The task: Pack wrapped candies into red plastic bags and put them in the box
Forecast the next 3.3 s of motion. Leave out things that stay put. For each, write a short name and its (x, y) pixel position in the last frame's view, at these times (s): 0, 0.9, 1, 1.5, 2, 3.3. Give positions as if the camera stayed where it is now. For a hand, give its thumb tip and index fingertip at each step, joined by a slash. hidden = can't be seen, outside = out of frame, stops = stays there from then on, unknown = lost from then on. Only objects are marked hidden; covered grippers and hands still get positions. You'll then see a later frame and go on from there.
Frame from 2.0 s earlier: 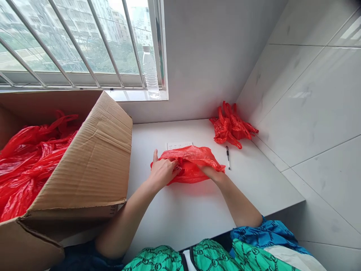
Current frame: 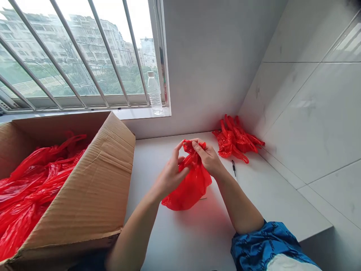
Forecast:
red plastic bag of candies: (188, 184) (182, 188) (182, 188) (184, 178) (188, 184) (185, 185)
left hand: (191, 164)/(184, 142) (183, 153)/(191, 154) (183, 153)/(190, 153) (163, 147)/(162, 143) (184, 174)/(181, 169) (188, 181)/(187, 174)
right hand: (195, 142)/(186, 144) (191, 159)/(186, 160) (190, 160)/(187, 160) (222, 194)/(221, 193) (196, 186)/(192, 163) (188, 189)/(184, 171)

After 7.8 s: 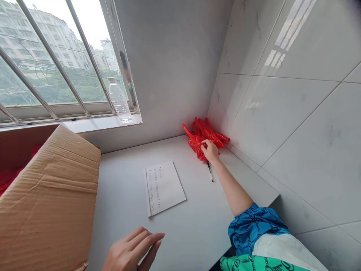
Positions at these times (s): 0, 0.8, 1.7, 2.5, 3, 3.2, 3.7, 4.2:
red plastic bag of candies: (199, 145) (158, 187) (156, 189) (158, 192) (157, 199) (155, 200) (167, 190) (169, 194)
left hand: (156, 241)/(168, 237) (156, 196)/(159, 189) (129, 190)/(128, 188) (133, 189)/(120, 177) (141, 210)/(153, 216) (142, 214)/(154, 219) (164, 219)/(176, 203) (159, 210)/(153, 210)
right hand: (202, 145)/(201, 144) (164, 193)/(163, 185) (183, 174)/(182, 175) (188, 166)/(188, 167) (166, 188)/(170, 193) (164, 197)/(170, 201) (174, 203)/(166, 188) (182, 204)/(172, 194)

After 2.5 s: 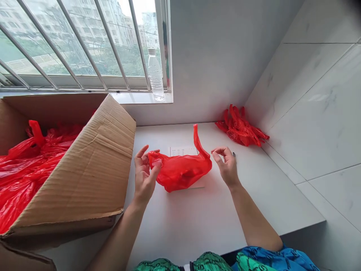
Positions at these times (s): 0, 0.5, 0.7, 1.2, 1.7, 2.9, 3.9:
red plastic bag of candies: (182, 170) (180, 176) (179, 177) (190, 170) (190, 175) (193, 173) (191, 172)
left hand: (160, 161)/(151, 147) (167, 182)/(176, 190) (168, 187)/(177, 194) (185, 196)/(198, 186) (178, 185)/(173, 183) (185, 173)/(184, 171) (181, 178)/(177, 174)
right hand: (215, 154)/(215, 154) (190, 169)/(192, 175) (187, 176)/(191, 181) (194, 184)/(188, 168) (201, 187)/(192, 175) (189, 165)/(191, 168) (197, 160)/(195, 161)

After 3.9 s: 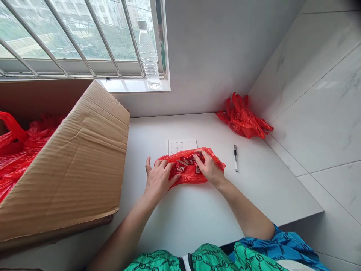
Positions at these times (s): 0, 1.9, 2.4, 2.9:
left hand: (178, 172)/(175, 169) (177, 174)/(178, 157) (181, 174)/(182, 166) (173, 171)/(178, 168)
right hand: (196, 155)/(194, 156) (194, 163)/(190, 160) (197, 171)/(192, 159) (198, 155)/(198, 160)

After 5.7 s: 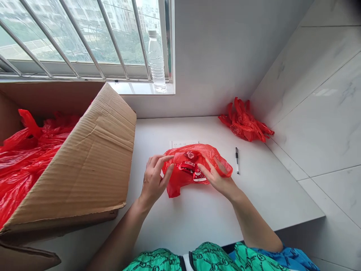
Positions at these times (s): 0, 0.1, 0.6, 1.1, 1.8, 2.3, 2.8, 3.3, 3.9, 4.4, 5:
red plastic bag of candies: (193, 165) (194, 164) (193, 165) (194, 165) (188, 158) (195, 158) (196, 160) (190, 163) (183, 159) (182, 164) (183, 161)
left hand: (171, 167)/(174, 160) (172, 178)/(177, 170) (176, 197)/(178, 193) (140, 140)/(138, 135) (149, 117)/(144, 112) (199, 146)/(186, 114) (190, 138)/(195, 127) (190, 132)/(196, 130) (167, 126)/(166, 123) (169, 140)/(160, 130) (184, 156)/(177, 143)

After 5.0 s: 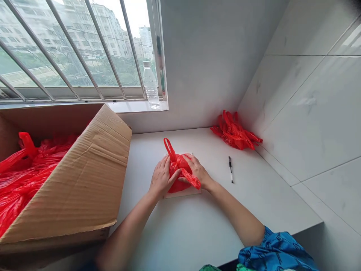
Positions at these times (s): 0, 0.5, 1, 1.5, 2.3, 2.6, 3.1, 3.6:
left hand: (179, 169)/(172, 156) (178, 171)/(171, 157) (178, 172)/(173, 161) (178, 171)/(175, 161) (178, 171)/(175, 162) (178, 171)/(175, 162) (176, 170)/(178, 162) (176, 171)/(178, 163)
right hand: (179, 179)/(183, 155) (178, 178)/(181, 159) (178, 178)/(181, 161) (178, 178)/(180, 161) (178, 178)/(180, 161) (178, 177)/(180, 161) (179, 176)/(183, 157) (178, 176)/(179, 162)

